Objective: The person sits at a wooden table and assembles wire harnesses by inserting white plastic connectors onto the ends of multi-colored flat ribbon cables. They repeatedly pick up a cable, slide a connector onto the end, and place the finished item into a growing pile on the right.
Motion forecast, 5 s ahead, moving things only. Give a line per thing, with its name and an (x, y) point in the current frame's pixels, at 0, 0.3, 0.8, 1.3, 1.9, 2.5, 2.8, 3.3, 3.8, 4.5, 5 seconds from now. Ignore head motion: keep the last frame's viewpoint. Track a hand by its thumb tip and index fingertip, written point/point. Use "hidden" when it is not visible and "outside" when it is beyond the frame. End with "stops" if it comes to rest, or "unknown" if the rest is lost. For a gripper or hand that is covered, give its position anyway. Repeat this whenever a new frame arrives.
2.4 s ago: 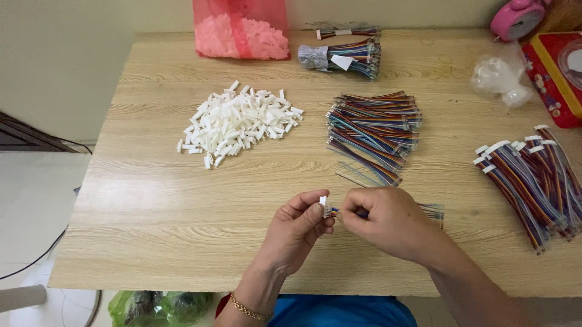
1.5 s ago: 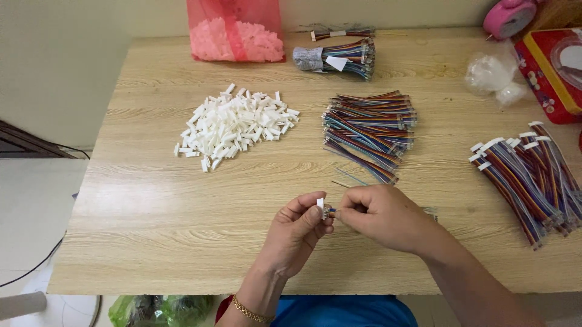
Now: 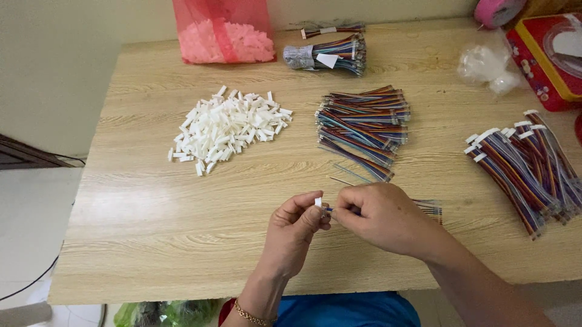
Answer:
multi-colored ribbon cable: (382, 211) (386, 211) (383, 211) (384, 208) (381, 210) (377, 213) (370, 211) (365, 212) (333, 204) (341, 208) (332, 211)
white plastic connector: (318, 205) (321, 206) (318, 204) (323, 201) (324, 206) (320, 209) (315, 208) (311, 204) (284, 197) (298, 204) (284, 192)
left hand: (316, 210)/(321, 195) (319, 209)/(324, 197) (317, 210)/(321, 197) (317, 205)/(322, 193) (322, 212)/(326, 200) (319, 213)/(324, 202) (311, 210)/(319, 199) (309, 209)/(313, 198) (280, 200)/(285, 188) (329, 212)/(322, 197) (304, 203)/(309, 202)
right hand: (339, 216)/(342, 216) (337, 214)/(345, 216) (338, 215)/(342, 213) (339, 213)/(344, 211) (336, 217)/(345, 221) (330, 218)/(336, 220) (326, 221)/(335, 221) (318, 219)/(320, 221) (369, 202)/(363, 193) (351, 201)/(347, 204) (360, 212)/(357, 215)

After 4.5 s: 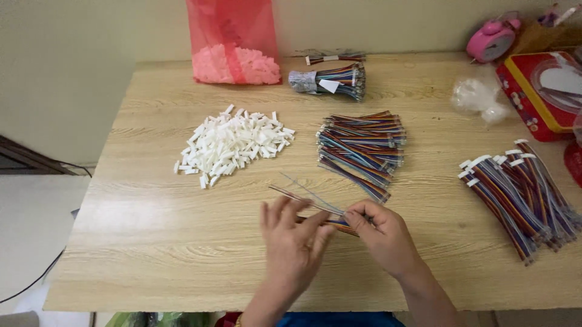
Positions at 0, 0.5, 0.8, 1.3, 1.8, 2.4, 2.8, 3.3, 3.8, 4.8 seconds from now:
multi-colored ribbon cable: (340, 222) (332, 224) (333, 225) (340, 229) (341, 234) (344, 236) (344, 235) (348, 234) (351, 234) (356, 236)
white plastic connector: (298, 216) (285, 204) hidden hidden hidden hidden (310, 224) (311, 226) (313, 228) (316, 224)
left hand: (328, 225)/(322, 210) (304, 215)/(309, 214) (292, 209)/(298, 216) (313, 217)/(319, 218) (309, 218)/(316, 223) (312, 221)/(317, 224) (302, 220)/(300, 209) (307, 223)/(313, 227) (306, 222)/(315, 227) (314, 224)/(321, 227)
right hand: (350, 215)/(346, 218) (358, 226)/(356, 229) (367, 221)/(367, 227) (323, 222)/(321, 222) (332, 227)/(332, 232) (324, 226)/(321, 228) (335, 223)/(334, 227) (330, 227)/(332, 231) stops

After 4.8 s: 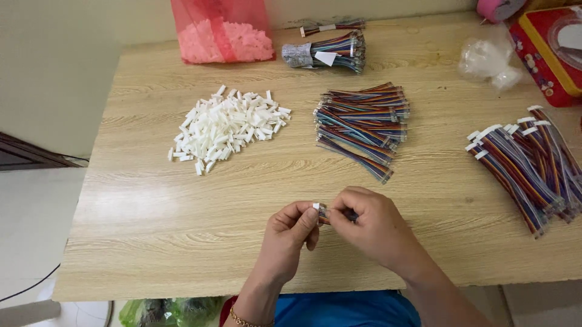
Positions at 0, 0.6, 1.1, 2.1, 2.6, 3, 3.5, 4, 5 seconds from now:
multi-colored ribbon cable: (358, 220) (361, 220) (372, 221) (376, 223) (365, 226) (373, 221) (366, 214) (334, 212) (324, 232)
white plastic connector: (316, 210) (316, 209) (319, 211) (322, 214) (321, 216) (320, 213) (314, 208) (287, 208) (282, 228)
multi-colored ribbon cable: hidden hidden hidden hidden hidden hidden (355, 161) (355, 161) (316, 184)
left hand: (314, 210)/(322, 212) (314, 211)/(321, 213) (318, 215)/(325, 212) (321, 217)/(327, 212) (317, 215)/(325, 214) (320, 216)/(324, 216) (313, 211)/(319, 211) (291, 211)/(289, 204) (339, 208)/(343, 200)
right hand: (330, 213)/(335, 217) (332, 213)/(335, 216) (332, 217)/(340, 217) (332, 218)/(339, 221) (332, 220)/(336, 222) (329, 218)/(335, 217) (321, 211)/(326, 212) (375, 181)/(392, 171) (360, 199)/(349, 201)

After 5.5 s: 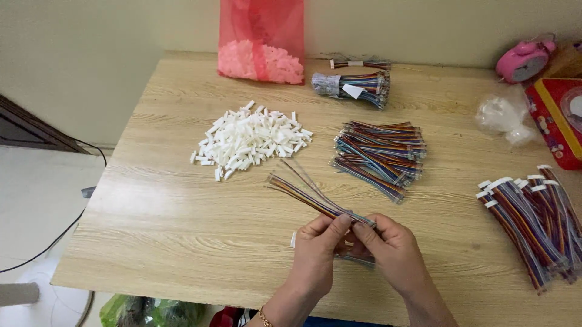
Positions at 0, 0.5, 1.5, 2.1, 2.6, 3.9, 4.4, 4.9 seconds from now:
multi-colored ribbon cable: (320, 204) (338, 215) (361, 230) (369, 234) (372, 236) (374, 236) (377, 238) (378, 234)
left hand: (346, 218)/(349, 228) (298, 191)/(302, 199) (337, 211)/(339, 225) (337, 217)/(343, 214) (340, 222)/(341, 219) (339, 220)/(339, 222) (337, 217)/(346, 218) (338, 216)/(343, 222)
right hand: (362, 225)/(353, 230) (375, 235)/(368, 243) (347, 223)/(339, 218) (348, 227)/(343, 229) (354, 226)/(351, 232) (352, 228)/(348, 232) (355, 229)/(353, 233) (353, 226)/(347, 222)

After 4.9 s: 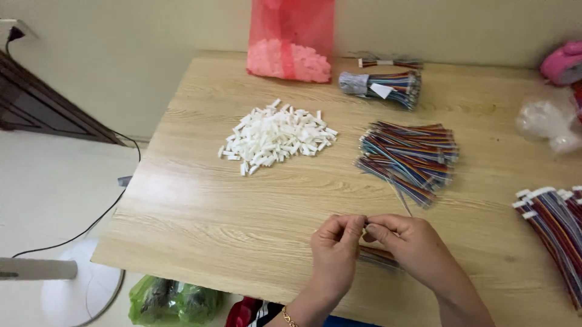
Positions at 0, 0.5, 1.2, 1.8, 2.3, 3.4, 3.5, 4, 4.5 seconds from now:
multi-colored ribbon cable: (398, 239) (390, 225) (400, 216) (399, 241) (404, 274) (411, 273) (407, 267) (398, 247) (399, 250)
white plastic connector: hidden hidden hidden (354, 220) (362, 252) (352, 241) (346, 237) (348, 230) (352, 234)
left hand: (357, 218)/(362, 224) (346, 201)/(351, 208) (308, 152)/(308, 149) (342, 210)/(349, 206) (351, 252)/(359, 246) (345, 242)/(359, 229) (342, 239)/(350, 220) (346, 243)/(351, 218) (350, 245)/(356, 222)
right hand: (373, 229)/(366, 225) (363, 217)/(363, 221) (376, 207)/(372, 210) (373, 231)/(368, 235) (375, 261)/(369, 263) (374, 265)/(377, 270) (372, 258)/(374, 266) (366, 236)/(367, 246) (367, 239)/(364, 247)

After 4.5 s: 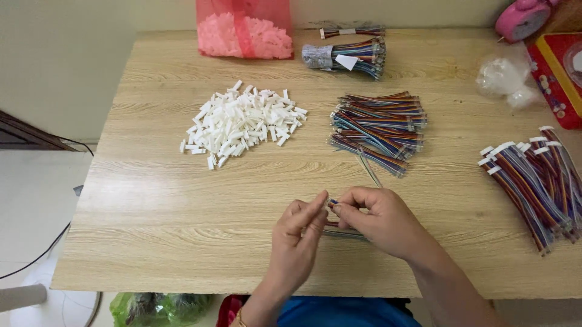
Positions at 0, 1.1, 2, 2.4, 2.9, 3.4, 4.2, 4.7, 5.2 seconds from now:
multi-colored ribbon cable: (371, 214) (375, 215) (386, 216) (386, 217) (387, 218) stops
left hand: (324, 216)/(328, 193) (311, 201)/(319, 186) (312, 202)/(322, 188) (312, 204)/(319, 189) (315, 206)/(320, 189) (315, 206)/(322, 189) (319, 211)/(324, 194) (319, 209)/(324, 192) (324, 212)/(327, 193)
right hand: (340, 208)/(338, 216) (333, 213)/(338, 219) (334, 215)/(346, 216) (336, 214)/(346, 215) (335, 215)/(345, 216) (334, 217)/(344, 218) (340, 215)/(351, 218) (341, 215)/(348, 218) (339, 216)/(346, 220)

